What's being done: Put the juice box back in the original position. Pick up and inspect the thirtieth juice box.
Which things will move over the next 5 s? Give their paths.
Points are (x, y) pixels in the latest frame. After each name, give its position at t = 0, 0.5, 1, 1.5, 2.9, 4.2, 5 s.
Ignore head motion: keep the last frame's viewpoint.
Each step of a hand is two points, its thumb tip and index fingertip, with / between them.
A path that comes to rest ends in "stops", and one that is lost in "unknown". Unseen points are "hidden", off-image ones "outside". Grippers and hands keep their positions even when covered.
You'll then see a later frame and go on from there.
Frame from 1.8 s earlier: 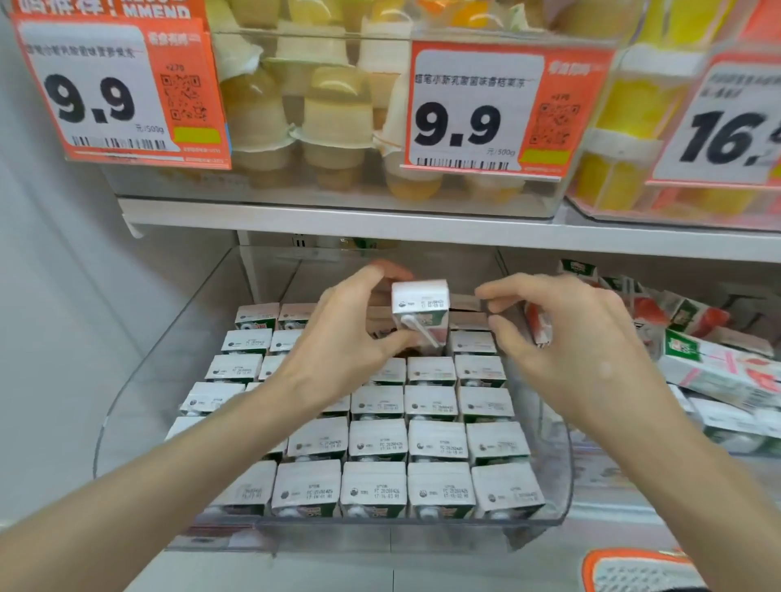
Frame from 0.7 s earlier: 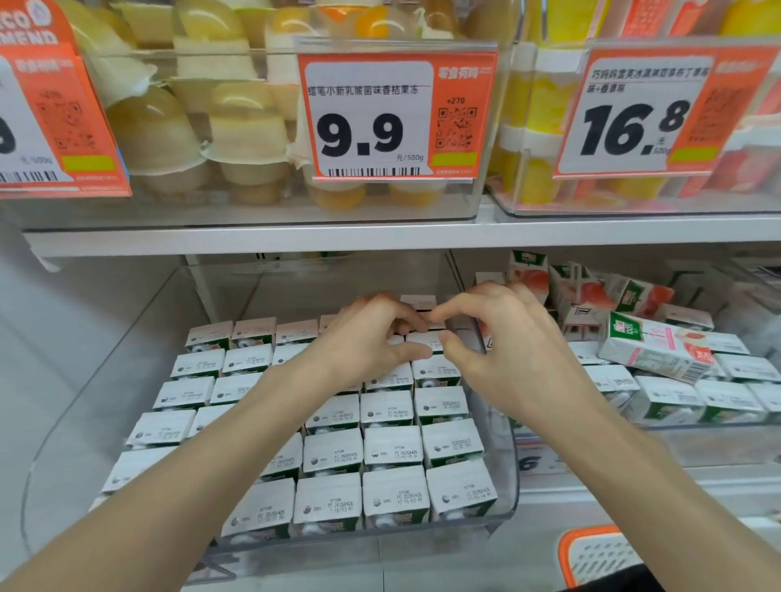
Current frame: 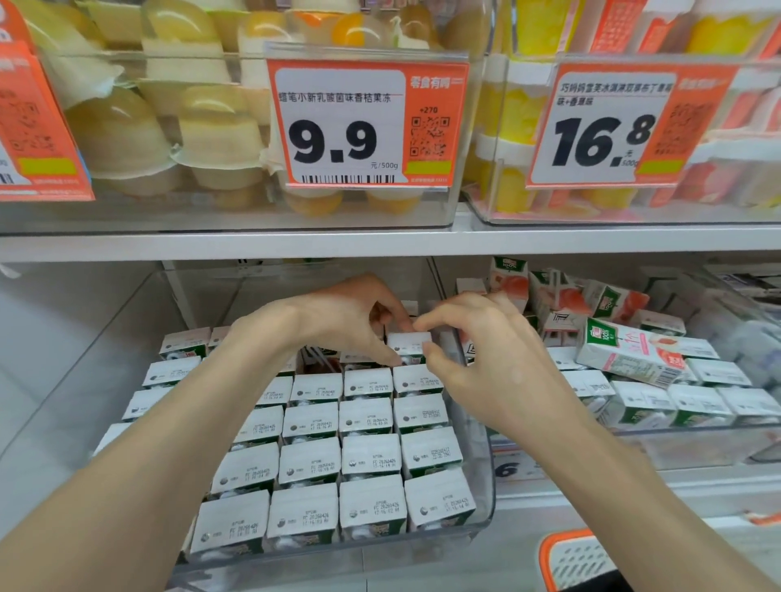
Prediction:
small apple juice box: (409, 345) (408, 335) (269, 381) (239, 382) (246, 367) (267, 376) (268, 385)
left hand: (408, 362)/(413, 336) (398, 370)/(405, 316) (263, 410)/(280, 359) (201, 383)/(242, 345) (234, 375)/(272, 362) (251, 382)/(273, 352) (264, 404)/(276, 350)
right hand: (426, 342)/(412, 319) (408, 340)/(403, 321) (268, 394)/(264, 342) (266, 378)/(277, 368) (260, 362)/(255, 360) (279, 394)/(294, 371) (257, 428)/(261, 368)

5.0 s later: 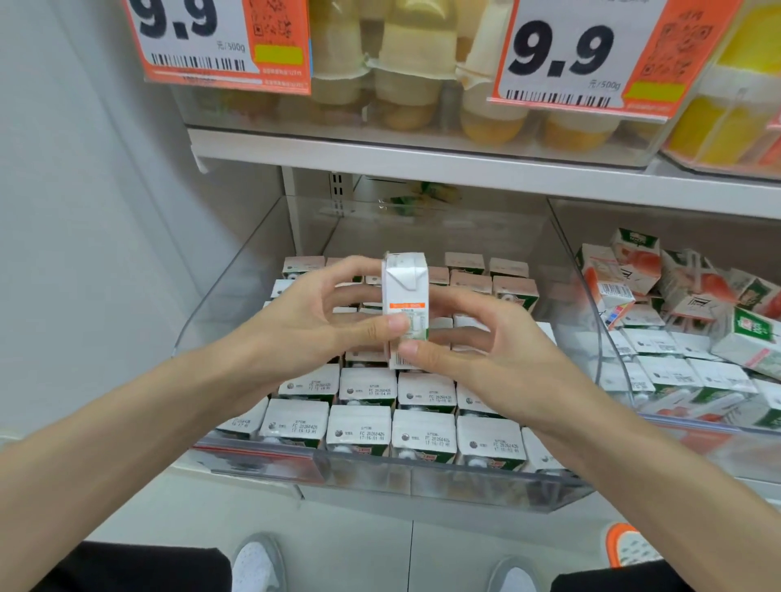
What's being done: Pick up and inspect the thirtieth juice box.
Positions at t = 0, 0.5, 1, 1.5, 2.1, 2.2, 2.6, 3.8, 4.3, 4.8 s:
small apple juice box: (406, 310) (410, 302) (396, 294) (408, 295) (410, 309) (416, 305) (424, 303) (420, 297) (433, 307) (434, 277)
left hand: (404, 326)/(411, 280) (389, 287)/(389, 270) (375, 286)/(410, 278) (383, 287)/(394, 263) (407, 333)/(417, 273) (407, 322)/(414, 266) (408, 294)/(413, 244) (414, 376)/(422, 227) (427, 350)/(446, 251) (393, 279)/(419, 247)
right hand: (397, 346)/(398, 294) (411, 340)/(433, 281) (417, 312)/(415, 265) (434, 304)/(428, 260) (410, 319)/(409, 273) (423, 310)/(422, 260) (443, 274)/(431, 270) (425, 286)/(417, 267) (453, 260)/(429, 289) (463, 257)/(430, 307)

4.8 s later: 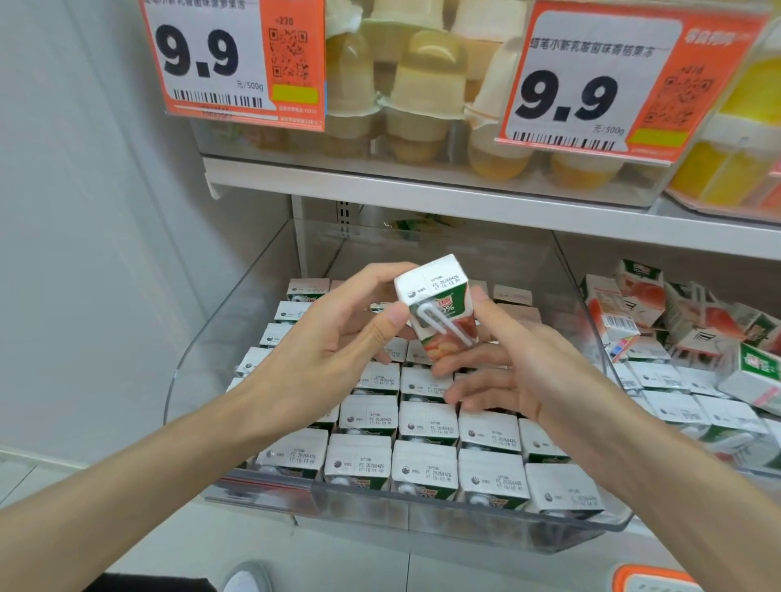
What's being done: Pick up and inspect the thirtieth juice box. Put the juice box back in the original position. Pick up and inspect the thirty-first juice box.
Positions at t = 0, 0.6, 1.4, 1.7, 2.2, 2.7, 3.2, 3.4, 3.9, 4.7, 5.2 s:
small apple juice box: (438, 306) (435, 336) (429, 295) (435, 330) (452, 323) (542, 306) (540, 331) (528, 337) (528, 337) (528, 337) hidden
small apple juice box: hidden hidden hidden hidden hidden hidden hidden (522, 314) (522, 314) (520, 307) (500, 310)
left hand: (397, 308)/(424, 277) (411, 323)/(420, 286) (407, 310)/(422, 275) (408, 350)/(419, 311) (445, 323)/(447, 289) (534, 308)/(534, 265) (532, 341)/(538, 305) (521, 324)/(528, 301) (506, 315)/(515, 300) (506, 310)/(519, 290) (482, 343)/(490, 276)
right hand: (467, 287)/(434, 335) (461, 316)/(426, 315) (455, 318)/(443, 274) (467, 307)/(434, 293) (478, 316)/(460, 274) (595, 319)/(567, 280) (589, 324)/(564, 319) (583, 328)/(562, 320) (582, 332)/(560, 321) (550, 321)/(541, 273) (516, 324)/(506, 278)

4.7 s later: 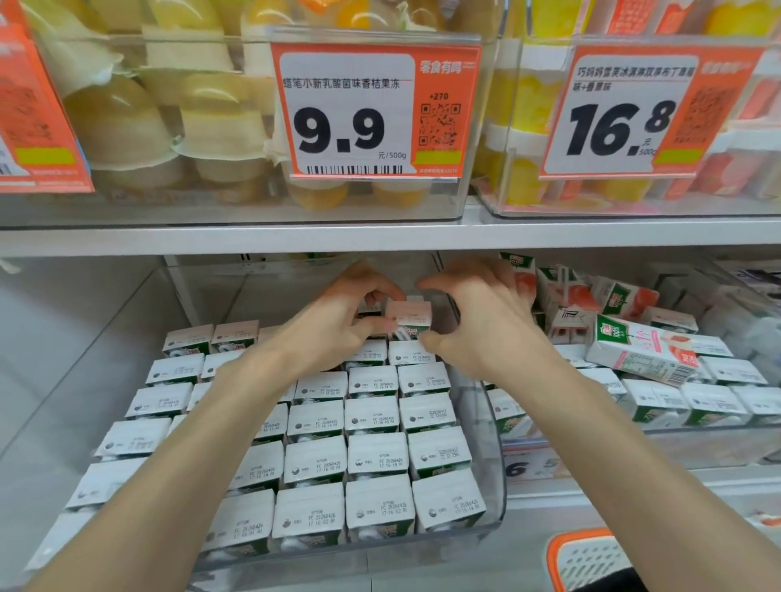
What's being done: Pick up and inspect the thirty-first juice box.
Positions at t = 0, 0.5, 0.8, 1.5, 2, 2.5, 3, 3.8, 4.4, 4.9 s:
small apple juice box: (409, 317) (380, 327) (285, 378) (279, 380) (276, 376) (262, 367) (263, 362) (270, 371) (263, 359) (264, 351)
left hand: (393, 324)/(401, 303) (363, 366)/(362, 296) (271, 419)/(285, 340) (230, 372)/(271, 350) (238, 360)/(275, 329) (245, 382)/(273, 329) (240, 378)/(274, 349) (247, 379)/(263, 349) (235, 371)/(264, 349) (223, 350)/(271, 348)
right hand: (430, 329)/(417, 283) (389, 341)/(372, 298) (289, 392)/(282, 343) (290, 370)/(296, 361) (288, 371)/(295, 370) (266, 411)/(266, 352) (275, 380)/(253, 349) (246, 399)/(258, 361) (338, 381)/(278, 370) (273, 375)/(283, 356)

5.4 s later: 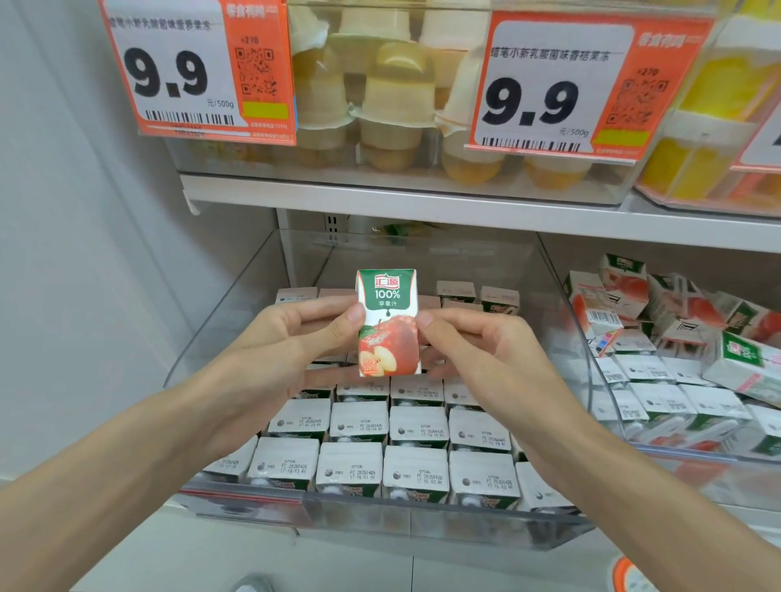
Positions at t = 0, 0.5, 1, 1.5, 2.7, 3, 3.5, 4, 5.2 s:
small apple juice box: (388, 322) (377, 316) (373, 327) (394, 334) (400, 327) (394, 319) (399, 326) (400, 330) (390, 315)
left hand: (362, 314)/(386, 309) (355, 311)/(382, 307) (358, 299)/(382, 323) (357, 323)/(374, 292) (363, 318)/(399, 285) (380, 331)/(360, 255) (400, 379)/(383, 317) (397, 363)/(410, 307) (401, 365)/(377, 291)
right hand: (418, 318)/(402, 320) (425, 316)/(414, 316) (411, 317)/(403, 296) (395, 368)/(401, 295) (416, 309)/(407, 309) (393, 349)/(406, 304) (399, 375)/(392, 301) (402, 352)/(397, 298) (393, 355)/(394, 274)

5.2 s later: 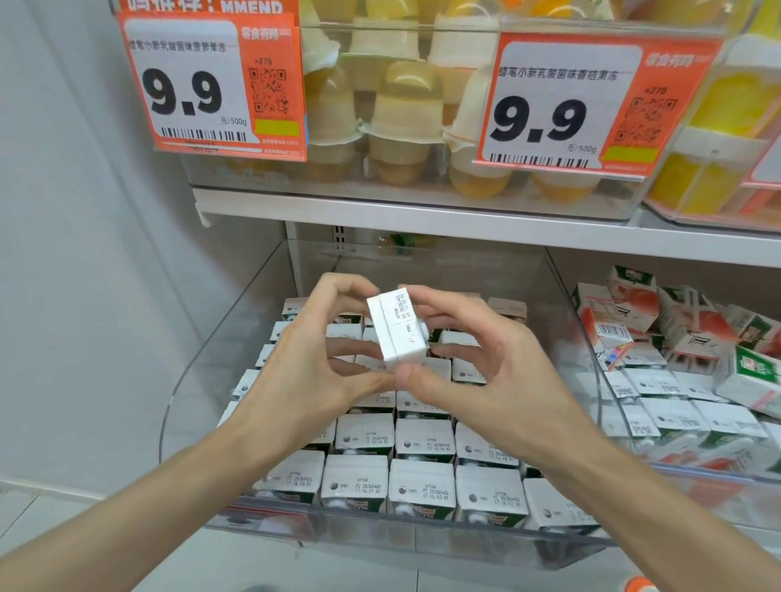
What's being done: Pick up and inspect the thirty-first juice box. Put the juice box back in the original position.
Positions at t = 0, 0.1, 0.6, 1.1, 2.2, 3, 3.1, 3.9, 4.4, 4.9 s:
small apple juice box: (397, 327) (395, 332) (397, 336) (410, 361) (429, 352) (409, 342) (416, 339) (513, 291) (521, 301) (526, 301)
left hand: (407, 378)/(384, 303) (395, 383)/(401, 306) (393, 368)/(401, 320) (379, 346)/(418, 306) (403, 346)/(414, 310) (395, 368)/(400, 314) (406, 368)/(407, 307) (458, 310)/(467, 286) (446, 322)/(463, 308) (454, 325)/(460, 310)
right hand: (399, 368)/(402, 287) (383, 382)/(393, 290) (411, 365)/(405, 306) (435, 319)/(433, 320) (439, 318)/(398, 341) (409, 373)/(408, 317) (414, 367)/(416, 315) (527, 303)/(529, 282) (535, 305)/(516, 260) (540, 299)/(519, 256)

